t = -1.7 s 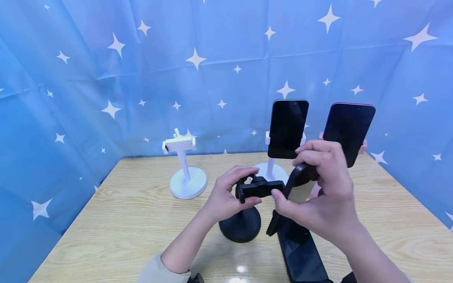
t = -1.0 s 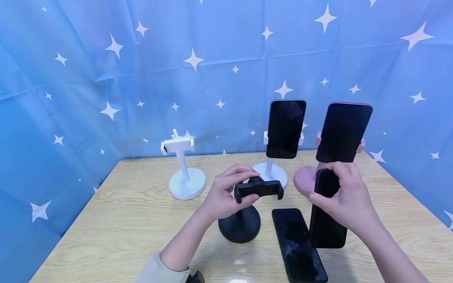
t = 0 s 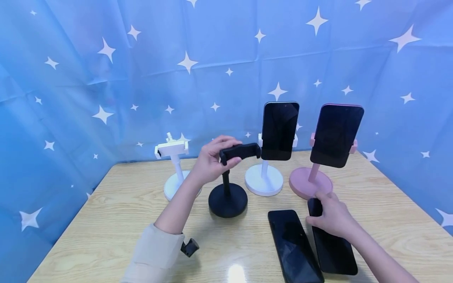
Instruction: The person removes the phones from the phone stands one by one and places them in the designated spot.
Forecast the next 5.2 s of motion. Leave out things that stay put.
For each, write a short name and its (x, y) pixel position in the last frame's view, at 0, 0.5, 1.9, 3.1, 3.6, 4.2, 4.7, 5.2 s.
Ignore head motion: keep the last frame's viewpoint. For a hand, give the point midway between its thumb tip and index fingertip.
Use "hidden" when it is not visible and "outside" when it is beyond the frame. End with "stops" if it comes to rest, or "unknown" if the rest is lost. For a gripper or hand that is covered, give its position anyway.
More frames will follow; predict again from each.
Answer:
black phone stand: (226, 183) (220, 168) (215, 170) (214, 170) (216, 170) (218, 167) stops
left hand: (246, 153) (240, 141) (233, 145) (229, 146) (227, 146) (240, 169) (268, 142) (271, 138)
right hand: (316, 210) (313, 214) (309, 218) (309, 218) (308, 220) (300, 188) (297, 138) (298, 139)

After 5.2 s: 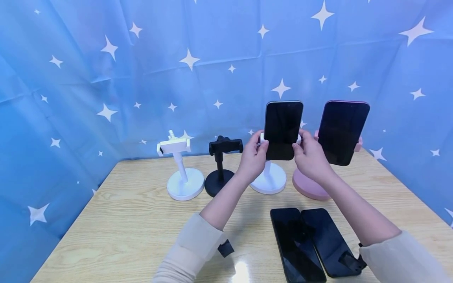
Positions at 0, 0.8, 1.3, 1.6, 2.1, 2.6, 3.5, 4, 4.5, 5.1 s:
white phone stand: (268, 168) (270, 170) (267, 174) (263, 184) (251, 198) (244, 210) (243, 217) stops
phone with light blue edge: (282, 130) (287, 134) (287, 136) (280, 141) (270, 153) (260, 166) (258, 176) (258, 175) (254, 173) (246, 172)
left hand: (274, 136) (277, 138) (274, 142) (268, 148) (257, 163) (248, 178) (245, 188) (244, 185) (259, 178) (255, 189)
right hand: (301, 137) (303, 145) (304, 150) (300, 156) (291, 170) (281, 180) (279, 188) (281, 174) (243, 155) (241, 155)

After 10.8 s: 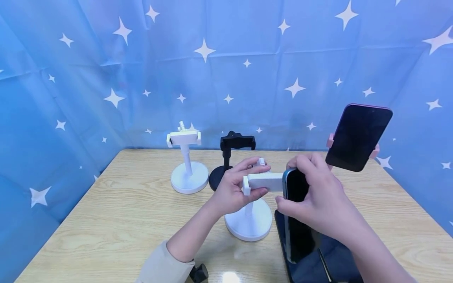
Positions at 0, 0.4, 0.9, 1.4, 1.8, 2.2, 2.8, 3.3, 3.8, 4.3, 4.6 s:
white phone stand: (248, 208) (249, 207) (255, 193) (266, 184) (270, 179) (269, 174) (267, 173) stops
phone with light blue edge: (298, 218) (329, 233) (357, 250) (370, 250) (373, 252) (375, 253) (373, 252) stops
left hand: (273, 181) (272, 179) (279, 164) (294, 152) (302, 145) (300, 143) (295, 139) (293, 138) stops
right hand: (287, 185) (311, 200) (334, 213) (347, 216) (350, 217) (350, 221) (348, 227) (345, 224) (341, 218) stops

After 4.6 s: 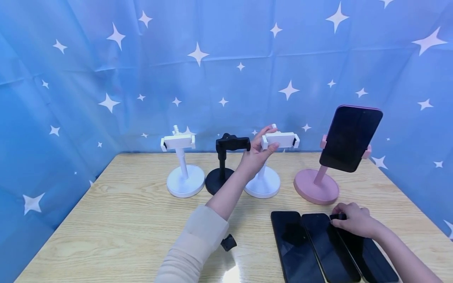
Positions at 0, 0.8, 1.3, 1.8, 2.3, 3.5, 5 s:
pink phone stand: (320, 175) (320, 175) (322, 177) (322, 177) (322, 180) (313, 186) (259, 213)
phone with purple edge: (350, 138) (350, 138) (351, 139) (352, 140) (351, 144) (348, 144) (291, 163)
left hand: (284, 137) (304, 161) (330, 146) (332, 143) (332, 146) (325, 147) (268, 173)
right hand: (338, 218) (354, 192) (370, 149) (367, 153) (368, 160) (364, 162) (312, 179)

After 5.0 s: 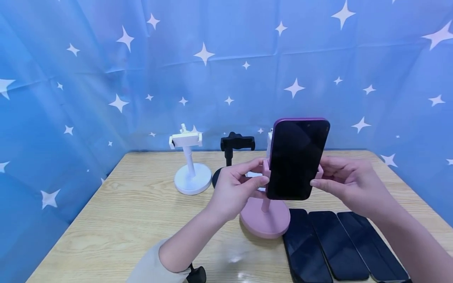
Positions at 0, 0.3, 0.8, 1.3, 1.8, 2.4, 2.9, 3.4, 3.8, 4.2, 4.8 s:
pink phone stand: (265, 208) (257, 211) (251, 216) (252, 220) (252, 222) (252, 222) (249, 222) (250, 222) (250, 223) (250, 224) (246, 220)
phone with purple edge: (297, 159) (284, 163) (275, 169) (276, 178) (274, 181) (273, 181) (263, 178) (254, 174) (254, 174) (253, 174) (258, 176)
left hand: (274, 169) (263, 175) (255, 182) (255, 190) (253, 193) (252, 189) (267, 177) (265, 190) (258, 194) (260, 194) (255, 197)
right hand: (317, 175) (303, 177) (292, 183) (294, 194) (292, 193) (290, 186) (252, 169) (254, 159) (257, 160) stops

